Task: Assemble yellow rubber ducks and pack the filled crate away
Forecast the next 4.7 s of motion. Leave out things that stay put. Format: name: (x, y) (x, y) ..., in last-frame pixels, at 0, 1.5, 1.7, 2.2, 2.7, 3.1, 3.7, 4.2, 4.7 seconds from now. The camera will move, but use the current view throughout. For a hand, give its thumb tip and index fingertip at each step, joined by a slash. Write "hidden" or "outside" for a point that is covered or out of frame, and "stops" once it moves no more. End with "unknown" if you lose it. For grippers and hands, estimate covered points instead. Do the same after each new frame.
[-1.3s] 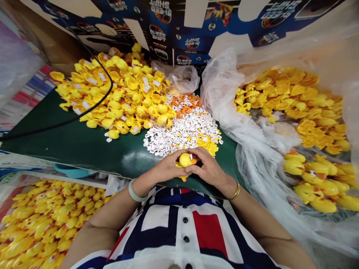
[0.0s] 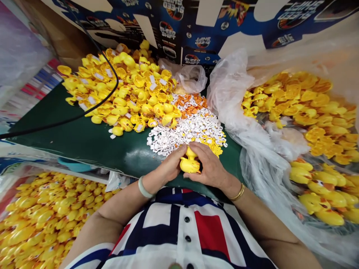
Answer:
yellow duck half with white insert: (188, 163) (183, 160) (183, 162) (183, 163) (182, 164) (192, 164) (195, 161) (193, 159) (196, 158)
plain yellow duck half: (191, 162) (221, 145) (219, 148) (220, 150) (226, 158) (226, 158) (226, 158) (226, 158) (221, 158)
left hand: (187, 145)/(193, 148) (179, 143)/(191, 147) (181, 144)/(193, 148) (181, 146)/(192, 150) (181, 148)/(191, 152) (192, 148)/(198, 152) (196, 147)/(197, 151) (194, 144)/(198, 149) (194, 141)/(200, 148)
right hand: (184, 178)/(189, 147) (232, 143)/(217, 135) (231, 142)/(213, 139) (217, 156)/(216, 139) (229, 175)/(228, 164) (221, 183)/(218, 181) (200, 179)/(193, 175) (219, 170)/(236, 145) (212, 172)/(223, 141)

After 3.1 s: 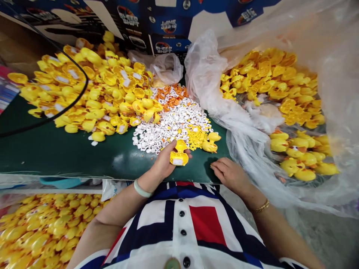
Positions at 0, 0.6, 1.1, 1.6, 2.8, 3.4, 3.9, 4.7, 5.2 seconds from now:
yellow duck half with white insert: (179, 155) (182, 151) (180, 149) (183, 148) (178, 147) (176, 149) (178, 155) (172, 149) (175, 152)
plain yellow duck half: (211, 143) (211, 143) (211, 143) (205, 143) (181, 144) (178, 147) (180, 153) (175, 148) (177, 152)
left hand: (176, 139)/(184, 142) (180, 138)/(182, 142) (178, 135)/(183, 139) (178, 132)/(185, 138) (170, 130)/(183, 133) (169, 128)/(183, 134) (173, 133)/(184, 137) (179, 156)/(177, 139) (179, 158)/(176, 141)
right hand: (210, 167)/(207, 166) (189, 168)/(182, 165) (206, 155)/(218, 128) (198, 158)/(204, 127) (180, 155)/(172, 137) (175, 163)/(175, 133) (178, 168)/(178, 138) (176, 170)/(178, 137) (173, 163)/(173, 144)

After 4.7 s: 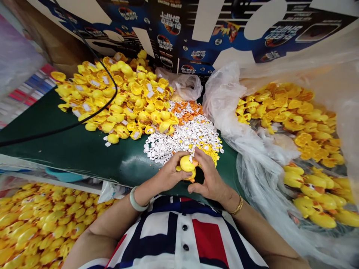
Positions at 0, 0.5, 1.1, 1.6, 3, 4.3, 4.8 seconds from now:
yellow duck half with white insert: (186, 165) (186, 168) (189, 174) (189, 175) (190, 170) (187, 160) (161, 173)
plain yellow duck half: (189, 165) (189, 169) (191, 175) (191, 177) (192, 171) (190, 163) (164, 176)
left hand: (191, 173)/(191, 155) (189, 175)/(189, 157) (189, 176)/(196, 164) (190, 177)/(197, 166) (194, 179)/(192, 162) (185, 151)/(184, 146) (160, 161)/(160, 160)
right hand: (187, 189)/(194, 155) (183, 179)/(185, 159) (192, 177)/(189, 168) (192, 176)/(193, 170) (187, 186)/(190, 163) (179, 174)/(189, 153) (171, 175)/(171, 159)

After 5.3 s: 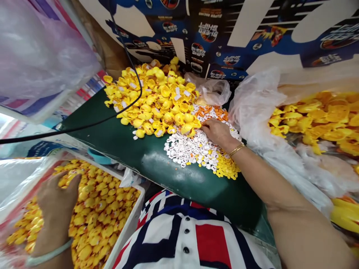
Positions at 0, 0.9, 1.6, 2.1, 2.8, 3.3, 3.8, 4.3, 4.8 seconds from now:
orange duck beak: hidden (172, 169) (186, 162) (207, 163) (209, 165) (209, 166) (209, 167) (207, 163) (223, 155)
white duck eye piece: hidden hidden hidden (217, 164) (213, 163) (213, 163) (213, 164) (211, 161) (222, 151)
right hand: (202, 126)/(202, 126) (183, 171)/(182, 170) (201, 176)/(199, 175) (221, 164)/(217, 162) (217, 164)/(213, 162) (215, 164)/(212, 163) (216, 165)/(213, 164) (209, 171)/(210, 161) (221, 156)/(221, 152)

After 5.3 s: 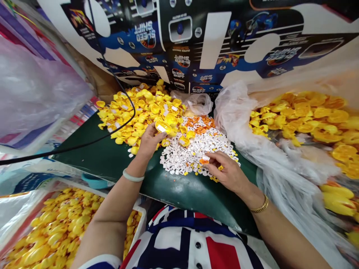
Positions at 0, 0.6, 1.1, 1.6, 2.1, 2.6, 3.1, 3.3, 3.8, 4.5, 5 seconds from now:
orange duck beak: (203, 161) (198, 167) (206, 170) (202, 176) (193, 177) (194, 170) hidden hidden hidden hidden hidden
white duck eye piece: (206, 157) (200, 163) hidden hidden hidden hidden hidden hidden hidden hidden hidden
yellow duck half with white insert: (163, 127) (196, 179) (197, 179) (194, 185) (183, 185) (185, 178) (194, 171) (194, 172) (199, 173) (193, 171) (188, 175)
plain yellow duck half: hidden hidden hidden hidden hidden hidden hidden hidden hidden (226, 185) (214, 193)
left hand: (167, 133)/(163, 124) (193, 164)/(199, 165) (200, 168)/(203, 165) (197, 173)/(202, 171) (186, 175)/(191, 165) (186, 167)/(191, 162) (194, 161)/(195, 157) (196, 159)/(196, 158) (202, 162)/(205, 159) (194, 160)/(198, 156) (188, 164)/(193, 162)
right hand: (204, 165)/(203, 157) (202, 169)/(198, 160) (206, 177)/(202, 171) (205, 186)/(197, 172) (204, 176)/(201, 174) (199, 175)/(198, 176) (199, 188)/(195, 184) (200, 189)/(196, 186) (272, 132)/(272, 131) (231, 188)/(225, 181) (222, 201)/(225, 187)

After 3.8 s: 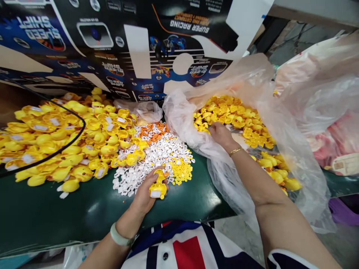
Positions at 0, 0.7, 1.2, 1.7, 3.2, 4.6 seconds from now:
yellow duck half with white insert: (158, 186) (151, 187) (146, 194) (149, 193) (156, 192) (141, 202)
plain yellow duck half: hidden (183, 188) (177, 199) (171, 195) (160, 191) (145, 203)
left hand: (158, 174)/(162, 168) (149, 174)/(154, 169) (144, 182)/(150, 176) (141, 175)/(153, 177) (161, 200)/(158, 181) (145, 182)/(146, 185)
right hand: (209, 129)/(209, 128) (188, 189)/(183, 183) (184, 204)/(186, 188) (175, 209)/(168, 196) (154, 205)/(155, 187) (145, 214)/(148, 200)

